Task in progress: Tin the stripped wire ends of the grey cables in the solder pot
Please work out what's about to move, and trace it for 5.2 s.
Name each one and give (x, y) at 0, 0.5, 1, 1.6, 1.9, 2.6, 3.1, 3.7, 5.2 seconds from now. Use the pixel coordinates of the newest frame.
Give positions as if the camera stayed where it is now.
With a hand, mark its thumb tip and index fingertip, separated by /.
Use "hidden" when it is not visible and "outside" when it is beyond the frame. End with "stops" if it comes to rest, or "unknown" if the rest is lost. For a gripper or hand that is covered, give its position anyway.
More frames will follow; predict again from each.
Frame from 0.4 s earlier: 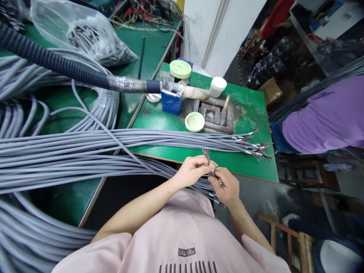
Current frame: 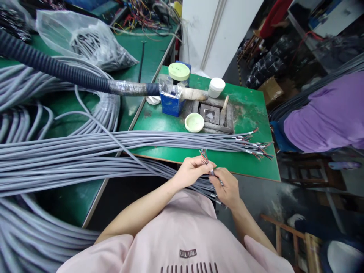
grey cable with stripped wire ends: (220, 181) (219, 183) (215, 180) (214, 180) (214, 179) (233, 193) hidden hidden hidden
grey cable with stripped wire ends: hidden hidden hidden hidden hidden hidden (224, 157) (232, 187) (220, 184)
left hand: (215, 166)/(212, 173) (217, 163)/(210, 174) (216, 162)/(210, 174) (215, 162)/(211, 173) (213, 160)/(209, 173) (207, 157)/(207, 155) (213, 157)/(212, 156) (223, 168)/(224, 166) (214, 162)/(210, 161)
right hand: (211, 177)/(207, 177) (210, 178)/(207, 181) (210, 178)/(206, 181) (209, 178)/(206, 181) (209, 177)/(207, 181) (233, 196)/(234, 205) (219, 176)/(213, 170) (237, 174)/(228, 171) (218, 182)/(215, 169)

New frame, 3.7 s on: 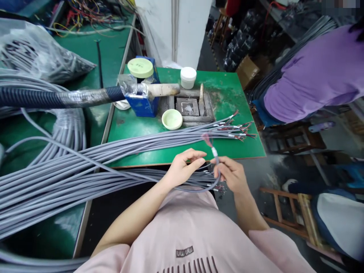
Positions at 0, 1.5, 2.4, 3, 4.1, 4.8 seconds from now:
grey cable with stripped wire ends: (218, 176) (205, 177) (206, 176) (205, 150) (203, 137) (207, 129)
left hand: (205, 160)/(206, 157) (194, 157)/(191, 156) (198, 157)/(196, 157) (177, 149)/(178, 150) (173, 148)/(175, 148) (172, 147)/(175, 148)
right hand: (220, 163)/(213, 161) (203, 175)/(199, 163) (203, 157)/(199, 158) (193, 121)/(197, 128) (179, 106)/(183, 111) (192, 103)/(195, 106)

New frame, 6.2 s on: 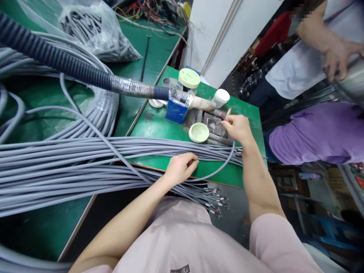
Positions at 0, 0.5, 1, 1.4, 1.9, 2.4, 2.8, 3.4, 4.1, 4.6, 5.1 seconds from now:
grey cable with stripped wire ends: (230, 155) (224, 153) (231, 163) (222, 189) (217, 198) (218, 188) (222, 191) (219, 187) (214, 191) (211, 190) (232, 193)
left hand: (197, 161)/(197, 162) (196, 161)/(197, 162) (198, 161)/(198, 161) (215, 168)/(212, 163) (211, 164)/(213, 169) (220, 175)/(219, 175) (230, 189)/(224, 187) (225, 186)/(218, 186) (222, 183)/(216, 183) (214, 176)/(214, 175) (221, 171)/(225, 175)
right hand: (222, 122)/(222, 126) (220, 123)/(220, 126) (223, 133)/(225, 140) (213, 163)/(211, 168) (210, 183)/(207, 190) (221, 172)/(220, 172) (232, 166)/(223, 173) (219, 167)/(218, 171) (218, 165)/(220, 169) (227, 172)/(223, 169) (226, 176)/(225, 170)

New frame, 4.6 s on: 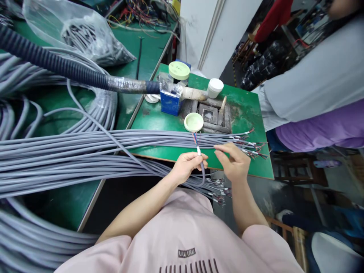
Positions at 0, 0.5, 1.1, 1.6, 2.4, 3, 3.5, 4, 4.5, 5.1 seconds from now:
grey cable with stripped wire ends: (203, 171) (219, 169) (229, 138) (216, 136) (224, 129) (221, 117) (217, 117) (240, 154) (215, 179) (216, 180)
left hand: (204, 157)/(207, 159) (207, 150)/(214, 155) (212, 176)/(213, 175) (210, 174)/(212, 172) (209, 175)/(211, 174) (209, 174)/(211, 173) (209, 174)/(210, 173) (210, 188)/(218, 189) (212, 160)/(212, 171) (212, 162)/(205, 166)
right hand: (216, 153)/(212, 149) (214, 156)/(211, 148) (216, 110)/(210, 108) (200, 109)/(196, 110) (210, 100)/(206, 101) (220, 94)/(218, 99) (217, 97)/(215, 101) (229, 135)/(225, 126) (220, 181)/(215, 175) (212, 176)/(209, 177)

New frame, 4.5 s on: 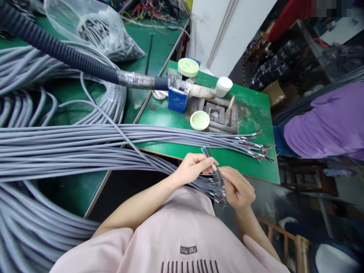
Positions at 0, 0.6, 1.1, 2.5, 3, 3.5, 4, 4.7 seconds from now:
grey cable with stripped wire ends: (220, 178) (220, 179) (216, 174) (237, 154) (228, 158) (234, 137) (230, 137) (231, 146)
left hand: (218, 159)/(216, 169) (217, 160)/(209, 164) (214, 160)/(208, 163) (214, 150)/(213, 147) (228, 145)/(223, 149) (207, 145)/(208, 147) (206, 144)/(207, 147) (212, 150)/(214, 149)
right hand: (224, 180)/(219, 174) (216, 175)/(213, 176) (212, 167)/(211, 166) (227, 125)/(231, 127) (221, 130)/(222, 132) (223, 112)/(224, 115) (218, 113)/(218, 113) (224, 117)/(225, 121)

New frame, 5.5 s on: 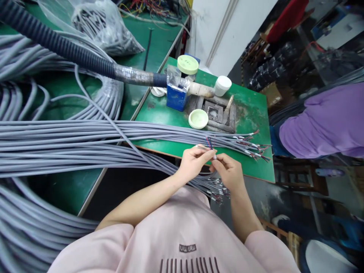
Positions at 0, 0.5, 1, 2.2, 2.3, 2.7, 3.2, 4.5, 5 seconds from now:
grey cable with stripped wire ends: (217, 168) (219, 172) (221, 177) (220, 178) (220, 178) (220, 178) (220, 178) (220, 170) (220, 171)
left hand: (216, 152)/(215, 158) (218, 155)/(216, 163) (218, 159)/(216, 161) (215, 151)/(211, 152) (215, 151)/(209, 153) (215, 151)/(210, 152) (215, 152)/(210, 153) (212, 150)/(209, 152) (200, 136)/(193, 142)
right hand: (212, 161)/(212, 164) (215, 164)/(213, 170) (217, 168)/(213, 174) (217, 170)/(213, 175) (217, 170)/(213, 175) (218, 170)/(213, 175) (218, 169)/(213, 176) (219, 156)/(218, 160) (220, 159)/(219, 163)

